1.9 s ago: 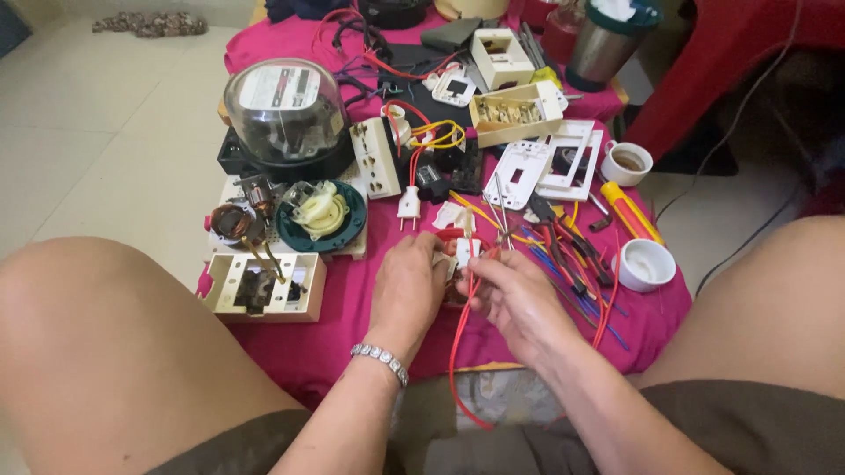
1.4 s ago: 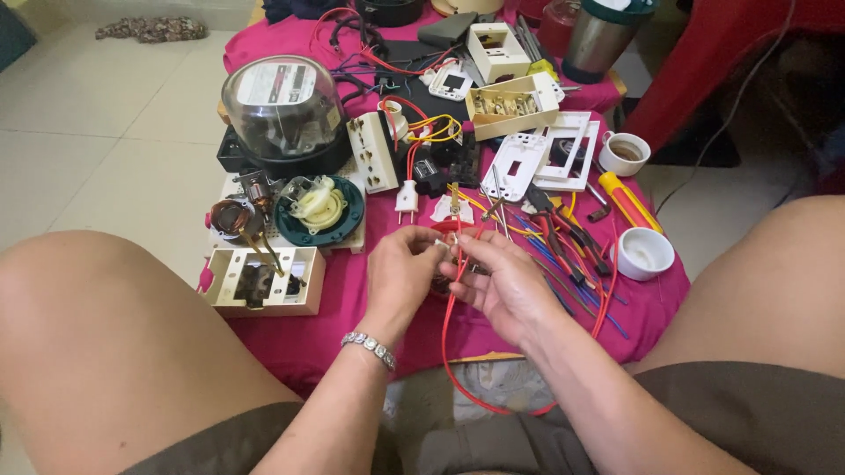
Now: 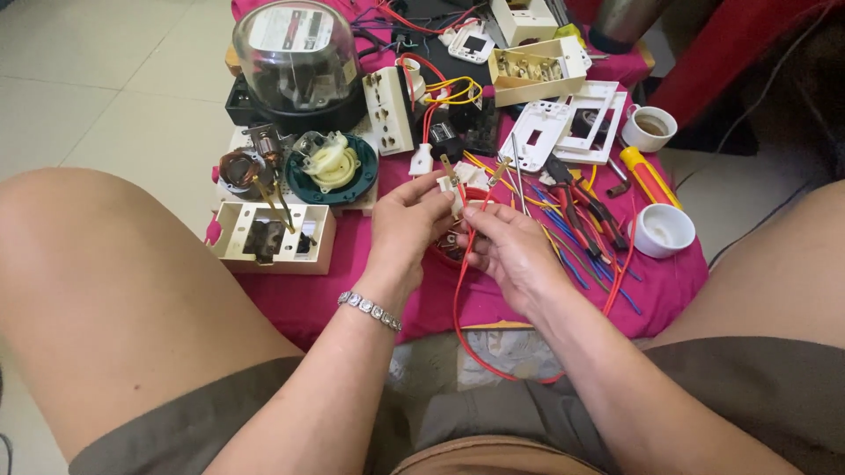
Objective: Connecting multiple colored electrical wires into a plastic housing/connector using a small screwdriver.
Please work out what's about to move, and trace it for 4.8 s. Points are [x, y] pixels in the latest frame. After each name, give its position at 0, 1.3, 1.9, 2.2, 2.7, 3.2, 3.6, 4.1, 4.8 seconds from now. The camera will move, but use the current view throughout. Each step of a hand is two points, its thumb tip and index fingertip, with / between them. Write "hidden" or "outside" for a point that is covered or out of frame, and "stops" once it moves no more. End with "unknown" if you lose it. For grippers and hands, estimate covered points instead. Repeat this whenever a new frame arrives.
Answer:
white plug housing half: [450, 193] [458, 198] [452, 196] [456, 191] [462, 184] [452, 187] [443, 176] [451, 182] [456, 188]
left hand: [460, 193]/[445, 174] [465, 186]/[447, 175] [452, 180]/[439, 175] [457, 175]/[449, 166] [464, 175]/[458, 158] [457, 176]/[448, 164] [454, 179]/[442, 166] [459, 189]/[453, 172] [470, 198]/[458, 176]

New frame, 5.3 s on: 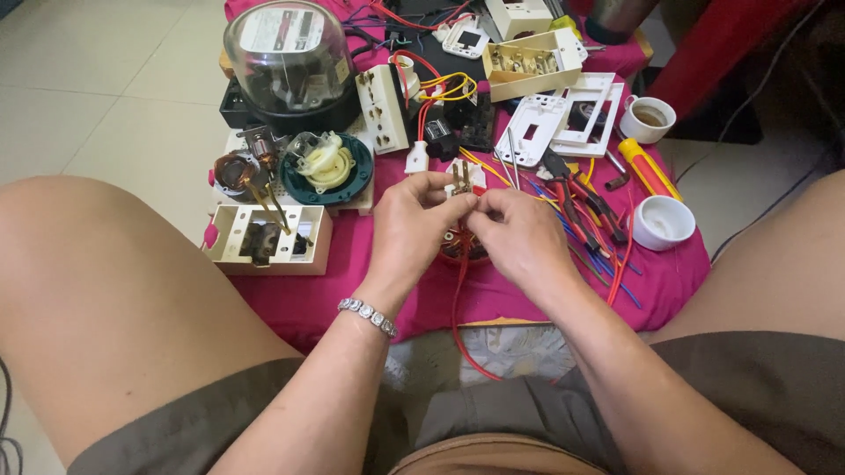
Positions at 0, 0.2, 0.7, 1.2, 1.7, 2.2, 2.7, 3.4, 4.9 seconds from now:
white plug housing half: [457, 191] [455, 192] [443, 191] [444, 188] [444, 189] [447, 191] [448, 192] [444, 188] [419, 179]
left hand: [478, 203]/[458, 182] [477, 202]/[457, 185] [456, 180]/[443, 177] [452, 170]/[444, 170] [451, 172]/[443, 175] [455, 173]/[447, 178] [456, 176]/[447, 180] [407, 137]/[437, 172] [435, 178]/[414, 172]
right hand: [471, 218]/[469, 225] [470, 220]/[469, 228] [441, 220]/[459, 212] [444, 212]/[448, 209] [440, 212]/[448, 213] [448, 207]/[448, 213] [449, 207]/[445, 216] [447, 209]/[443, 209] [461, 219]/[476, 185]

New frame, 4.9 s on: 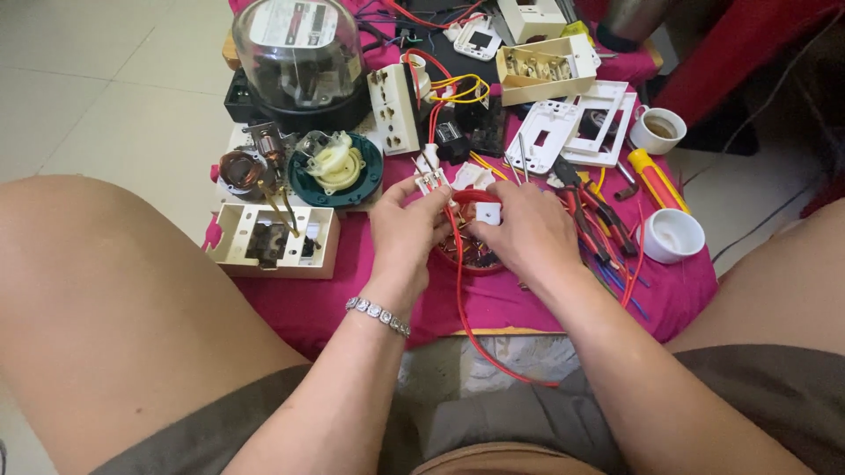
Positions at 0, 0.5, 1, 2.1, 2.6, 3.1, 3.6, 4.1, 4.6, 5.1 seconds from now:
red cord with brass prongs: [459, 282] [455, 284] [458, 282] [453, 291] [463, 291] [458, 289] [456, 291] [451, 309] [451, 322] [449, 317]
white plug housing half: [433, 183] [426, 185] [441, 184] [455, 185] [464, 180] [461, 179] [469, 184] [479, 198] [492, 207] [482, 198]
white plug cover half: [488, 212] [479, 207] [505, 166] [469, 189] [470, 186] [462, 186] [468, 191] [478, 205] [490, 213] [479, 205]
left hand: [452, 184]/[427, 176] [445, 185]/[422, 175] [462, 186]/[436, 170] [459, 203]/[451, 163] [481, 194]/[458, 167] [463, 193]/[455, 166] [471, 204]/[474, 174] [475, 206]/[478, 176] [494, 216]/[496, 180] [476, 200]/[480, 174]
right hand: [474, 226]/[490, 192] [483, 217]/[494, 202] [527, 169]/[503, 177] [469, 207]/[483, 183] [478, 204]/[485, 179] [471, 195]/[477, 176] [477, 184]/[478, 170] [492, 170]/[483, 170] [498, 172]/[494, 179] [497, 172]/[488, 169]

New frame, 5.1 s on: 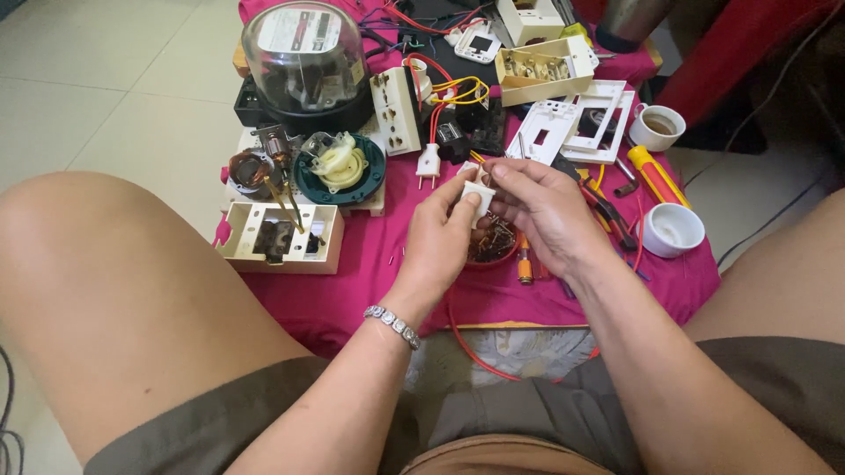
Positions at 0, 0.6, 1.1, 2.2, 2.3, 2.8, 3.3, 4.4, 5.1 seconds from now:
red cord with brass prongs: [449, 310] [447, 295] [447, 300] [456, 284] stops
white plug housing half: [479, 194] [477, 169] [480, 167] [478, 177] stops
white plug cover half: [477, 201] [476, 177] [478, 175] [487, 179] stops
left hand: [474, 196]/[477, 171] [467, 183]/[475, 146] [467, 185]/[477, 152] [480, 193]/[481, 155] [476, 191]/[477, 153] stops
right hand: [493, 168]/[486, 166] [470, 181]/[474, 163] stops

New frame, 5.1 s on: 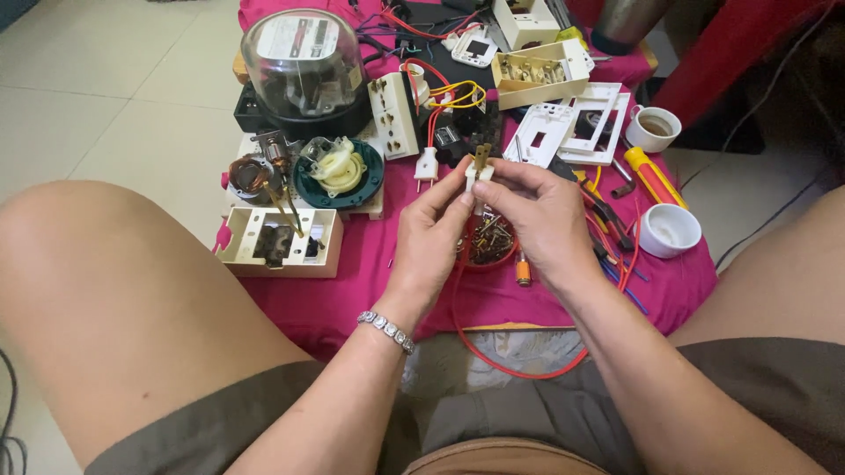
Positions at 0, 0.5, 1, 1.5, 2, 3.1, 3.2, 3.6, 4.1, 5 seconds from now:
red cord with brass prongs: [457, 286] [453, 309] [448, 332] [441, 285] [444, 288] [450, 288] [449, 288] [442, 285] [440, 298] [431, 304]
white plug cover half: [485, 177] [486, 182] [480, 191] [462, 166] [469, 170] [475, 167] [475, 165] [478, 162] [480, 167] [484, 181]
left hand: [472, 196]/[470, 156] [497, 215]/[475, 164] [477, 200]/[472, 167] [467, 187]/[454, 150] [479, 195]/[461, 150] [476, 191]/[469, 159] [474, 189]/[467, 156] [471, 186]/[466, 151] [477, 192]/[474, 147] [477, 201]/[480, 160]
right hand: [469, 185]/[486, 161] [468, 188]/[488, 174] [463, 198]/[487, 187] [460, 183]/[473, 157] [469, 171]/[473, 162] [477, 178]/[487, 161] [476, 174]/[486, 158] [462, 183]/[472, 149] [481, 186]/[487, 162] [502, 156]/[489, 156]

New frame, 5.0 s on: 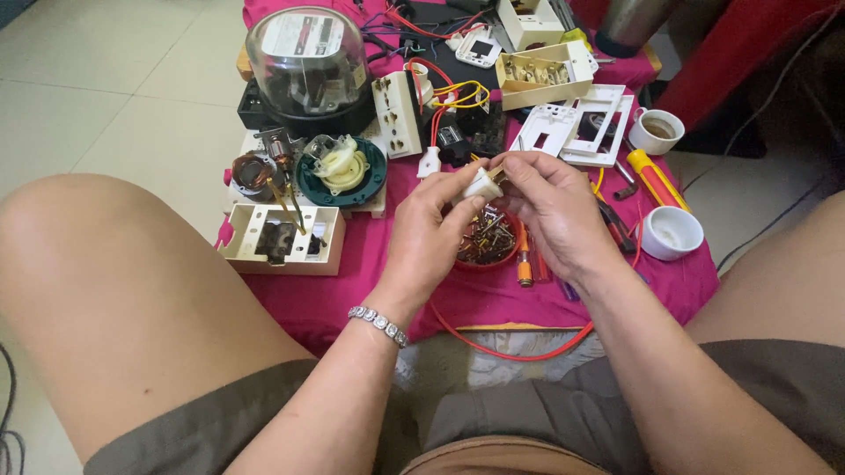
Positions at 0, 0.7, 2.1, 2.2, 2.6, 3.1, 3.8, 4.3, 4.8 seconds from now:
white plug housing half: [479, 187] [474, 180] [483, 183] [482, 184] [482, 181] [482, 178] [479, 174] [478, 177] [474, 170]
white plug cover half: [487, 181] [482, 171] [489, 178] [489, 180] [491, 177] [491, 182] [492, 169] [489, 167] [480, 161]
left hand: [480, 201]/[483, 160] [475, 191]/[477, 164] [483, 203]/[470, 179] [484, 203]/[469, 181] [481, 207]/[470, 184] [474, 204]/[472, 180] [479, 200]/[477, 177] [481, 197]/[476, 168] [474, 189]/[462, 176]
right hand: [505, 156]/[492, 156] [504, 154]/[496, 138] [499, 169]/[496, 178] [497, 169]/[496, 178] [480, 177]/[476, 170] [483, 186]/[487, 165] [464, 196]/[479, 145] [474, 191]/[485, 163] [464, 190]/[472, 151]

